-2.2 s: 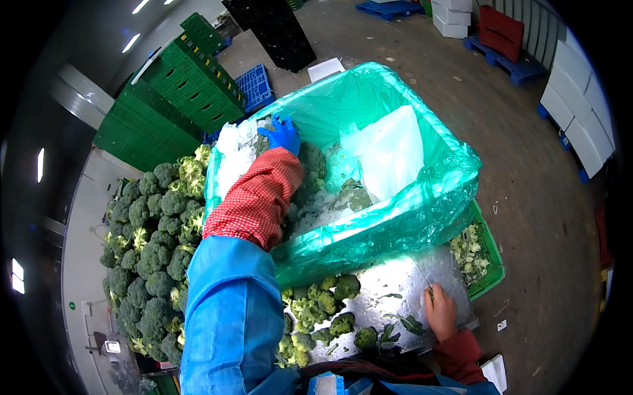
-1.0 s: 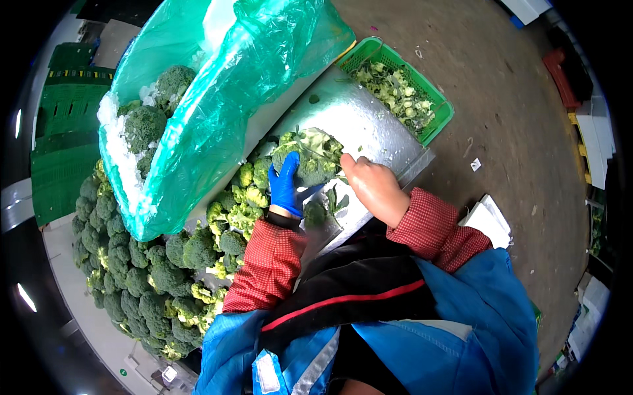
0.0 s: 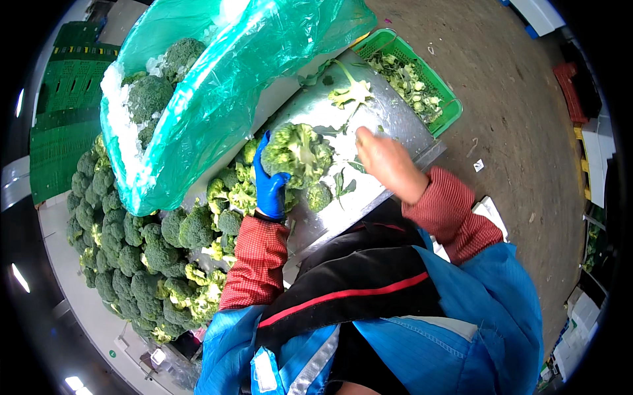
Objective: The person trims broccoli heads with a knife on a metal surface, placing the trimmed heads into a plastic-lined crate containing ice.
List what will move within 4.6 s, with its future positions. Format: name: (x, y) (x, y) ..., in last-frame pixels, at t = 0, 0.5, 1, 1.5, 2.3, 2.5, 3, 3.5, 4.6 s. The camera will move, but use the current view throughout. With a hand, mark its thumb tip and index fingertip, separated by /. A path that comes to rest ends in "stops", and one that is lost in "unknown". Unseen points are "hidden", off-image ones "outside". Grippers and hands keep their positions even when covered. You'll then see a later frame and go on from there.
curved trimming knife: (353, 133) (330, 154) (325, 128) (331, 115) (333, 148) (330, 143) (343, 142) (338, 143) (336, 141)
broccoli head: (298, 155) (299, 152) (308, 160) (306, 144) (304, 146) (306, 144) (308, 146) (311, 148) (293, 173)
left hand: (283, 173)/(268, 138) (287, 168)/(271, 133) (267, 139)/(293, 139) (324, 163)/(277, 124) (295, 141)/(275, 131) (304, 142)/(280, 127) (308, 149)/(289, 128) (307, 154)/(287, 130) (289, 185)/(267, 159)
right hand: (359, 146)/(365, 139) (346, 174)/(349, 169) (337, 157)/(342, 138) (325, 135)/(326, 145) (373, 155)/(367, 149) (364, 146)/(359, 139) (353, 159)/(354, 151) (349, 159)/(345, 151) (343, 165)/(348, 162)

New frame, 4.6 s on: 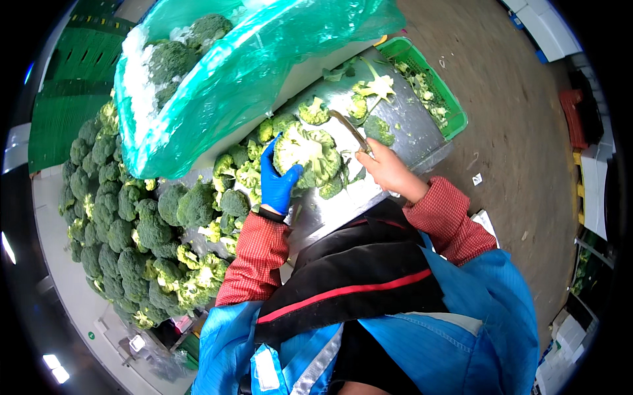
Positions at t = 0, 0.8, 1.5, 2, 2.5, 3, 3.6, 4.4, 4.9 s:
curved trimming knife: (351, 129) (320, 147) (378, 91) (412, 71) (387, 91) (387, 108) (382, 128) (373, 128) (363, 112)
broccoli head: (306, 156) (78, 236) hidden hidden hidden hidden hidden hidden hidden
broccoli head: (170, 61) (170, 61) (170, 61) (170, 61) (174, 70) (181, 49) (167, 33) (339, 118) (347, 111)
left hand: (300, 167)/(280, 140) (74, 256)/(72, 235) (374, 144)/(370, 94) (326, 114)/(338, 104) (188, 79)/(179, 48) (191, 74)/(187, 30) (134, 35)/(140, 27) (339, 126)/(303, 91) (352, 124)/(314, 81)
right hand: (356, 153)/(360, 152) (329, 171)/(330, 165) (384, 117)/(390, 111) (410, 88)/(414, 91) (386, 105)/(390, 106) (391, 129)/(395, 129) (378, 141)/(382, 124) (383, 152)/(388, 144) (379, 135)/(377, 128)

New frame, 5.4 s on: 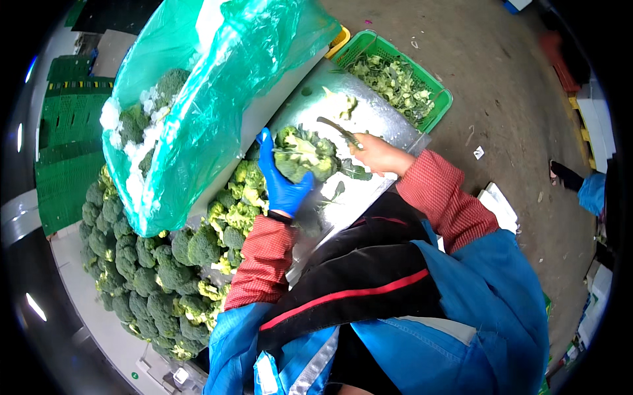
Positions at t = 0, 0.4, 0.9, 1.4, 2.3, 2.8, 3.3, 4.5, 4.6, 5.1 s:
curved trimming knife: (340, 129) (323, 161) (331, 153) (342, 132) (328, 164) (329, 163) (320, 166) (329, 139) (324, 155) (312, 153)
broccoli head: (306, 156) (303, 162) (308, 165) (315, 168) (297, 165) (296, 162) (293, 164) (288, 161) stops
left hand: (309, 168)/(267, 131) (305, 182)/(267, 141) (312, 176)/(280, 132) (293, 161)/(308, 146) (292, 173)/(265, 157) (293, 174)/(261, 155) (285, 177)/(261, 162) (277, 173)/(266, 147) (280, 175)/(264, 145) (283, 171)/(263, 145)
right hand: (349, 152)/(349, 148) (352, 169)/(347, 161) (345, 174)/(348, 175) (347, 159)/(349, 157) (335, 188)/(336, 191) (337, 182)/(341, 183) (330, 184)/(330, 183) (348, 161)/(347, 153) (344, 168)/(344, 160) (337, 165)/(333, 159)

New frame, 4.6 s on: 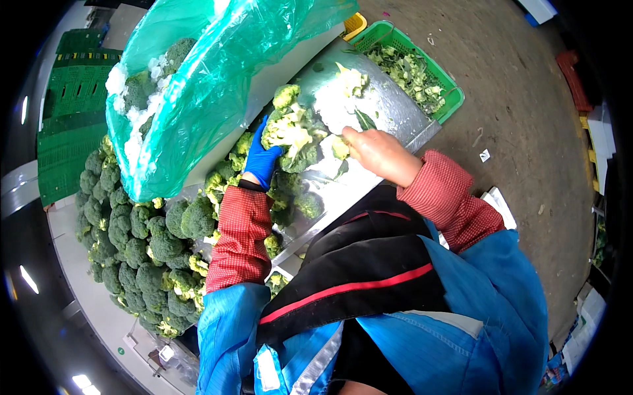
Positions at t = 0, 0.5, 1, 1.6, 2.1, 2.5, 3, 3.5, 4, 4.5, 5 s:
curved trimming knife: (331, 132) (319, 130) (323, 128) (331, 143) (309, 82) (260, 181) (257, 168) (363, 97) (401, 59) (361, 104) (358, 101)
broccoli head: (293, 136) (295, 134) (298, 132) (288, 149) (273, 182) (230, 197) (235, 211) hidden hidden hidden hidden
broccoli head: (180, 53) (180, 53) (180, 53) (180, 53) (180, 53) (180, 53) (180, 53) (180, 53) (180, 53) (191, 61) (163, 38)
small broccoli floret: hidden hidden hidden (291, 103) (314, 112) (319, 118) stops
left hand: (284, 150)/(270, 119) (287, 147)/(269, 118) (290, 143)/(269, 113) (280, 160)/(263, 127) (253, 201)/(243, 165) (227, 214)/(202, 187) (223, 230)/(208, 206) (124, 232)/(133, 217) (111, 111)/(112, 95) (206, 41)/(194, 33) (165, 36)/(138, 40)
right hand: (351, 148)/(351, 140) (343, 144)/(340, 137) (339, 144)/(339, 138) (354, 164)/(358, 154) (311, 117)/(321, 103) (279, 186)/(284, 177) (273, 181)/(288, 185) (366, 114)/(376, 110) (396, 71)/(402, 71) (367, 115)/(372, 115) (364, 119)/(370, 117)

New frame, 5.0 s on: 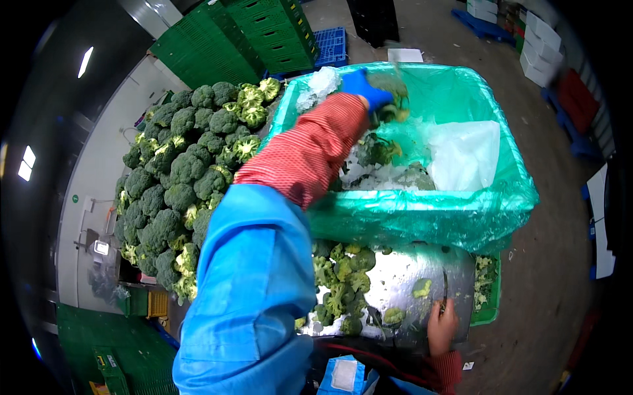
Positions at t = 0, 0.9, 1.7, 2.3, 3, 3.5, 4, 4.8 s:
curved trimming knife: (444, 289) (449, 291) (426, 281) (446, 282) (411, 288) (406, 294) (396, 293) (392, 289)
broccoli head: (386, 99) (409, 280) (404, 275) (392, 268) (400, 273) (395, 271) (369, 274) (373, 279)
left hand: (391, 102)/(369, 72) (400, 272)/(404, 261) (400, 275)/(396, 255) (369, 270)/(384, 258) (384, 275)/(396, 249) (384, 266)/(396, 251) (367, 259)/(376, 260) (371, 274)/(359, 247)
right hand: (437, 304)/(440, 304) (429, 311)/(436, 301) (419, 302)/(421, 296) (434, 301)/(436, 300) (403, 307)/(405, 304) (395, 309)/(390, 307) (413, 317)/(415, 310) (401, 307)/(402, 298)

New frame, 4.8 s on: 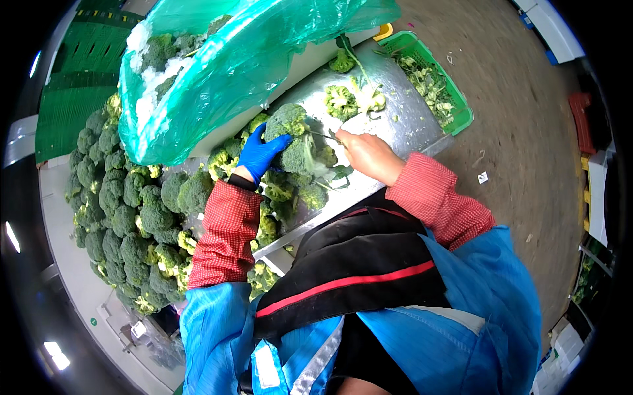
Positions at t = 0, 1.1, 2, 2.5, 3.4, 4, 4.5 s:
curved trimming knife: (322, 135) (423, 107) (329, 121) (359, 71) (386, 120) (363, 110) (333, 115)
broccoli head: (220, 25) (220, 25) (234, 35) outside (353, 120) (205, 172) hidden
broccoli stalk piece: (372, 99) (430, 103) hidden hidden hidden hidden hidden
large broccoli floret: (341, 102) (341, 102) (301, 118) (297, 107) hidden hidden hidden
left hand: (288, 137)/(266, 125) (102, 188)/(102, 172) (245, 51)/(231, 13) outside (354, 128)/(333, 90) (176, 173)/(197, 146) (89, 167)/(100, 153)
right hand: (346, 147)/(340, 137) (428, 127)/(425, 113) (344, 129)/(339, 111) (353, 94)/(353, 81) (395, 133)/(396, 127) (372, 133)/(376, 131) (345, 133)/(351, 130)

